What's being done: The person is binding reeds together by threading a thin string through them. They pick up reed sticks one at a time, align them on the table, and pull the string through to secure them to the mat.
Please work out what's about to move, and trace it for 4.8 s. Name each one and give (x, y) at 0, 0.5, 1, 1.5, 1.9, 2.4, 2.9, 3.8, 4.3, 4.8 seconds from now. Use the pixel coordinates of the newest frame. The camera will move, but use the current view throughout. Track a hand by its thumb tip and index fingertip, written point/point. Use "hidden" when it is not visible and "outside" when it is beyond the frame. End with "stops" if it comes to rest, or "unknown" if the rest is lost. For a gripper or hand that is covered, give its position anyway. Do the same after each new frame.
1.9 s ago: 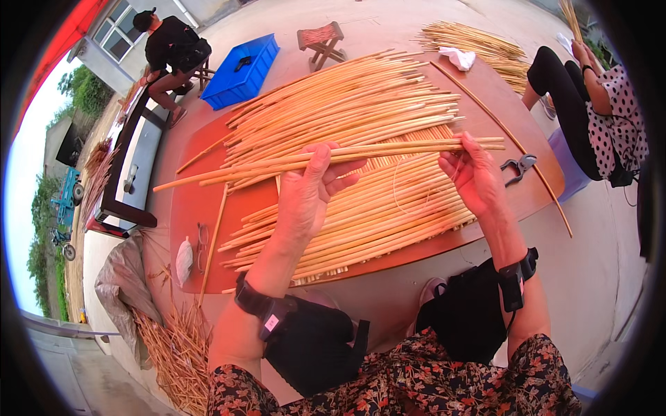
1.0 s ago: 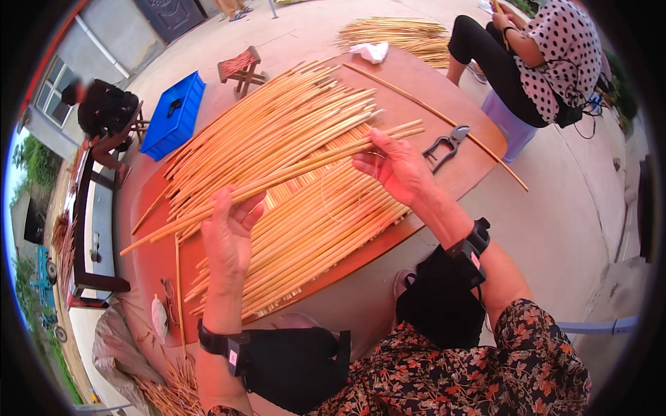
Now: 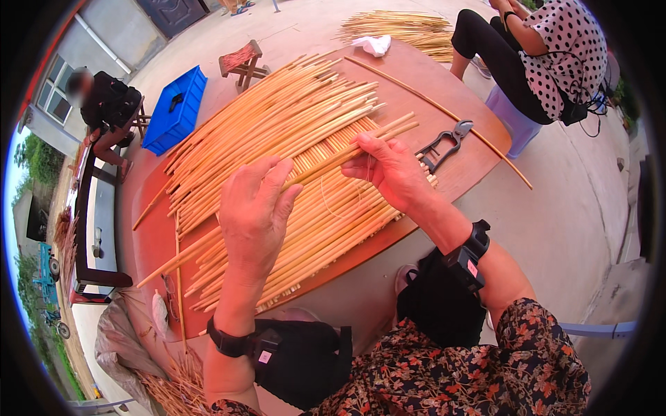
pair of tan reed sticks: (281, 187) (293, 192) (289, 174) (288, 178) (287, 179) (285, 180) (291, 177) (299, 174) stops
needle with thin white string: (333, 203) (352, 202) (334, 190) (338, 197) (336, 199) (328, 190) (331, 199) stops
left hand: (292, 185)/(288, 159) (307, 193)/(314, 166) (315, 168)/(317, 150) (313, 172)/(316, 157) (315, 172)/(317, 156) (318, 171)/(318, 157) (318, 165)/(317, 147) (323, 161)/(323, 137) (325, 164)/(317, 142) (326, 162)/(314, 155)
right hand: (365, 131)/(352, 138) (354, 145)/(344, 156) (319, 238)/(319, 253) (323, 272)/(320, 269) (323, 281)/(316, 274) (337, 238)/(300, 196) (352, 165)/(355, 169) (352, 173)/(344, 162) (352, 175)/(345, 165) (352, 177)/(346, 168)

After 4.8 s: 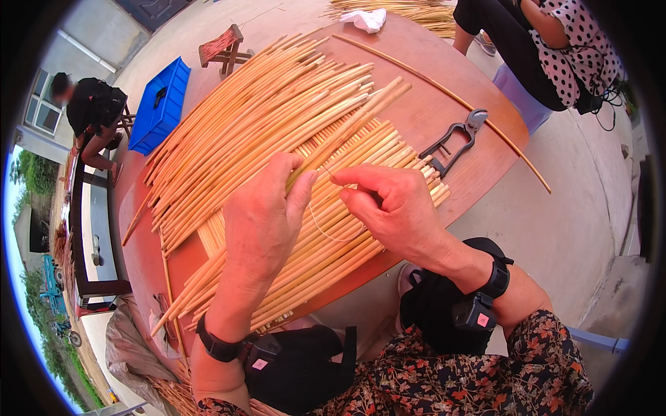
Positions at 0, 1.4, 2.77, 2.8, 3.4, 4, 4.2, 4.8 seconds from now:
pair of tan reed sticks: (281, 191) (284, 189) (305, 205) (301, 205) (296, 209) (276, 209) (258, 211) (261, 244)
needle with thin white string: (319, 227) (321, 230) (355, 205) (356, 202) (362, 213) (347, 213) (343, 211) (323, 203)
left hand: (313, 175)/(298, 168) (316, 175)/(301, 174) (325, 199)/(333, 165) (327, 202)/(335, 168) (341, 205)/(344, 171) (328, 182)/(316, 181) (311, 180)/(297, 185) (306, 214)/(309, 196)
right hand: (348, 192)/(339, 179) (350, 188)/(341, 175) (367, 163)/(361, 176) (367, 163)/(363, 176) (365, 157)/(364, 169) (353, 153)/(348, 158) (347, 154)/(351, 151) (326, 191)/(329, 183)

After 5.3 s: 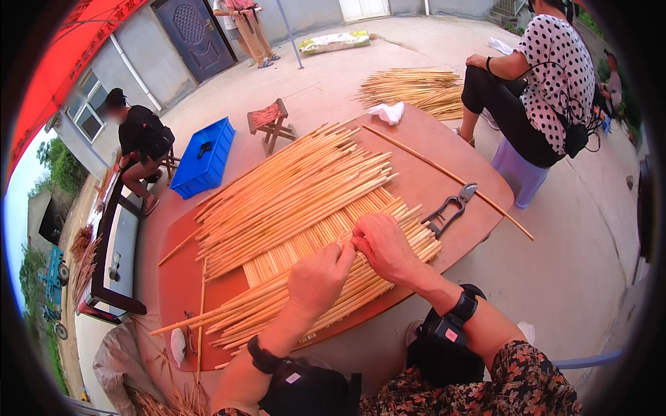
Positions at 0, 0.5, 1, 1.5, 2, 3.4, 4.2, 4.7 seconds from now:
pair of tan reed sticks: (302, 276) (315, 266) (316, 266) (315, 240) (309, 241) (307, 252) stops
needle with thin white string: (352, 244) (352, 241) (356, 236) (344, 242) (335, 268) (343, 187) (351, 175) (356, 174)
left hand: (347, 255)/(349, 246) (340, 252)/(347, 239) (345, 254)/(347, 243) (338, 234)/(337, 225) (332, 231)/(329, 232) (340, 242)/(331, 225) (356, 253)/(336, 223) (354, 255)/(333, 226)
right hand: (355, 240)/(360, 235) (356, 234)/(360, 233) (357, 222)/(364, 219) (335, 264)/(343, 258) (333, 363)/(338, 350) (359, 123)/(355, 131) (366, 88)/(365, 92) (377, 89)/(376, 93)

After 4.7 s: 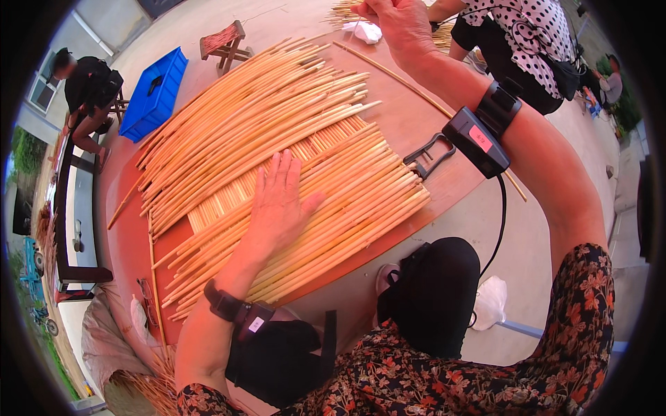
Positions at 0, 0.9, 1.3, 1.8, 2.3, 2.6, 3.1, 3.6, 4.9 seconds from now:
needle with thin white string: (325, 94) (398, 129) (346, 139) (309, 167) (312, 155) (311, 150) (329, 159) (308, 260) (285, 224)
left hand: (319, 196)/(293, 159) (324, 204)/(295, 163) (322, 201)/(297, 164) (323, 200)/(299, 160) (323, 201)/(304, 164) (325, 204)/(309, 170) (324, 204)/(309, 170) (317, 203)/(308, 168) (261, 170)/(255, 157)
right hand: outside (454, 133)/(437, 126) (364, 126)/(366, 127) (307, 161)/(307, 159) (305, 141)/(308, 140) (304, 137)/(307, 139) (349, 166)/(347, 156) (333, 387)/(330, 381) (314, 312)/(317, 303)

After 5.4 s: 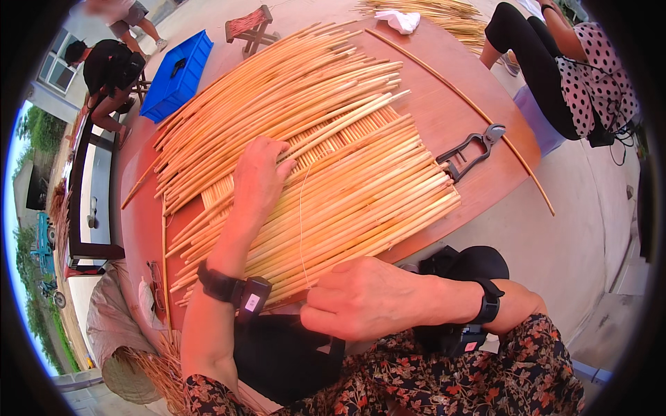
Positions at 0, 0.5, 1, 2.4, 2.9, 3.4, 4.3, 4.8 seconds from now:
needle with thin white string: (302, 229) (298, 233) (298, 232) (325, 171) (334, 175) (325, 172) (322, 163) (320, 165)
pale reed stick: (286, 159) (281, 158) (280, 159) (300, 164) (303, 176) (300, 151) (286, 103) (277, 117)
pale reed stick: (279, 156) (273, 157) (273, 157) (290, 160) (293, 170) (282, 144) hidden (235, 133)
left hand: (292, 162)/(283, 147) (285, 162)/(277, 149) (279, 158)/(271, 151) (286, 172)/(287, 169) (283, 183)/(290, 188) (270, 161)/(265, 143) unknown
right hand: (329, 323)/(333, 312) (333, 321)/(333, 313) (334, 320)/(332, 314) (399, 109)/(386, 111) (385, 120)/(377, 125) (387, 120)/(380, 123) (404, 112)/(402, 114) (394, 116)/(389, 117)

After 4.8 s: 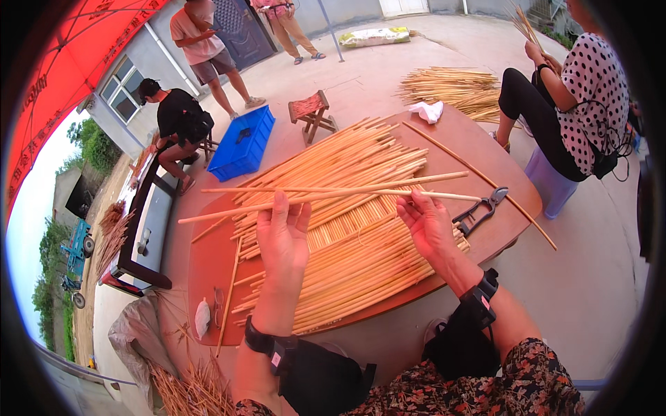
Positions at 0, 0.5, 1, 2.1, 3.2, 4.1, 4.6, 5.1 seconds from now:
pale reed stick: (343, 190) (328, 209) (327, 210) (324, 212) stops
pale reed stick: (323, 196) (350, 221) (328, 215) (325, 217) stops
left hand: (279, 194)/(279, 194) (315, 211)/(314, 206) (305, 209)/(306, 210) (311, 211)/(311, 210) stops
right hand: (417, 190)/(414, 191) (408, 201)/(403, 203) (400, 209)/(396, 201) (421, 192)/(413, 195) (421, 194)/(414, 197) (422, 195)/(416, 199) (423, 193)/(415, 196) (422, 193)/(415, 194)

